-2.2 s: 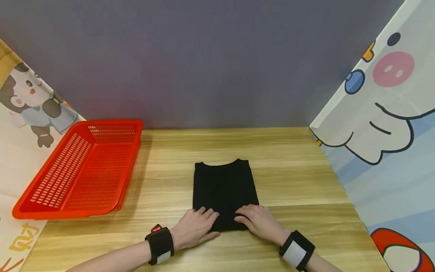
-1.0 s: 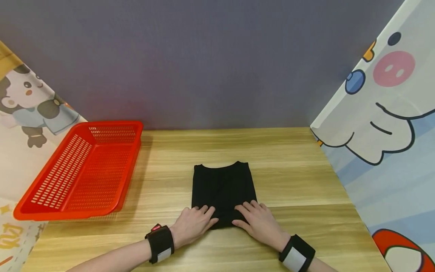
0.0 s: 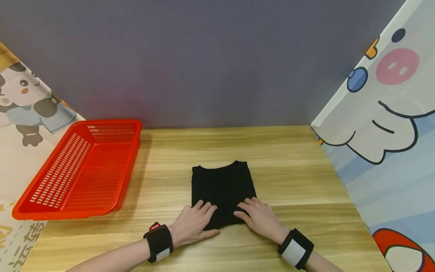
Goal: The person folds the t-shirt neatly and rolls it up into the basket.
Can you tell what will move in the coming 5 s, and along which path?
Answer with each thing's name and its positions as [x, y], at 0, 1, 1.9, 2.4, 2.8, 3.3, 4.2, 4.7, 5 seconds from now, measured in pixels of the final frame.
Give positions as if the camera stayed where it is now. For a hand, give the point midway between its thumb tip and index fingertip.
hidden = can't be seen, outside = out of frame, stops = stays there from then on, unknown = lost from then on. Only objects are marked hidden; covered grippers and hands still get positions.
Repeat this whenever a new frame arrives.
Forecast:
left hand: [219, 222] [215, 215] [219, 217] [218, 217] [214, 216] stops

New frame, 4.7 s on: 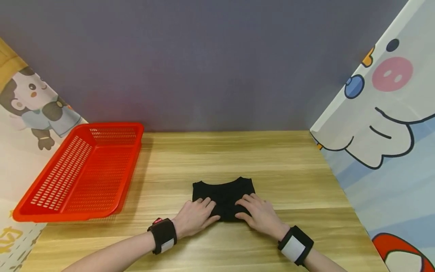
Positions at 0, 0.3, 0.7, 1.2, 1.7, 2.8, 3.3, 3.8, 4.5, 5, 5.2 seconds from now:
black t-shirt: [224, 200] [226, 202] [225, 201] [224, 201] [226, 202] [225, 205] [226, 208] [227, 206] [226, 204] [228, 205] [230, 208]
right hand: [237, 212] [238, 210] [236, 215] [236, 211] [239, 209] [238, 209] [239, 207] [239, 206] [237, 198] [244, 193] [249, 192]

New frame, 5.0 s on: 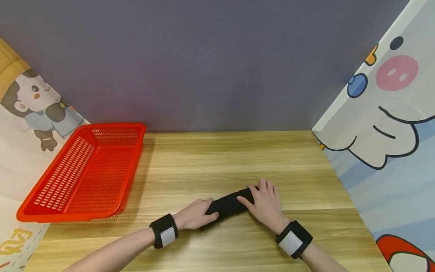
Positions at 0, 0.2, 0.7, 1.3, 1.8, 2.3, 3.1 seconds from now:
black t-shirt: [229, 206] [231, 209] [234, 203] [236, 201] [237, 197] [234, 190] [209, 170]
left hand: [219, 215] [222, 218] [229, 210] [234, 211] [235, 208] [232, 203] [209, 187]
right hand: [245, 194] [251, 193] [253, 183] [251, 177] [250, 172] [247, 164] [223, 145]

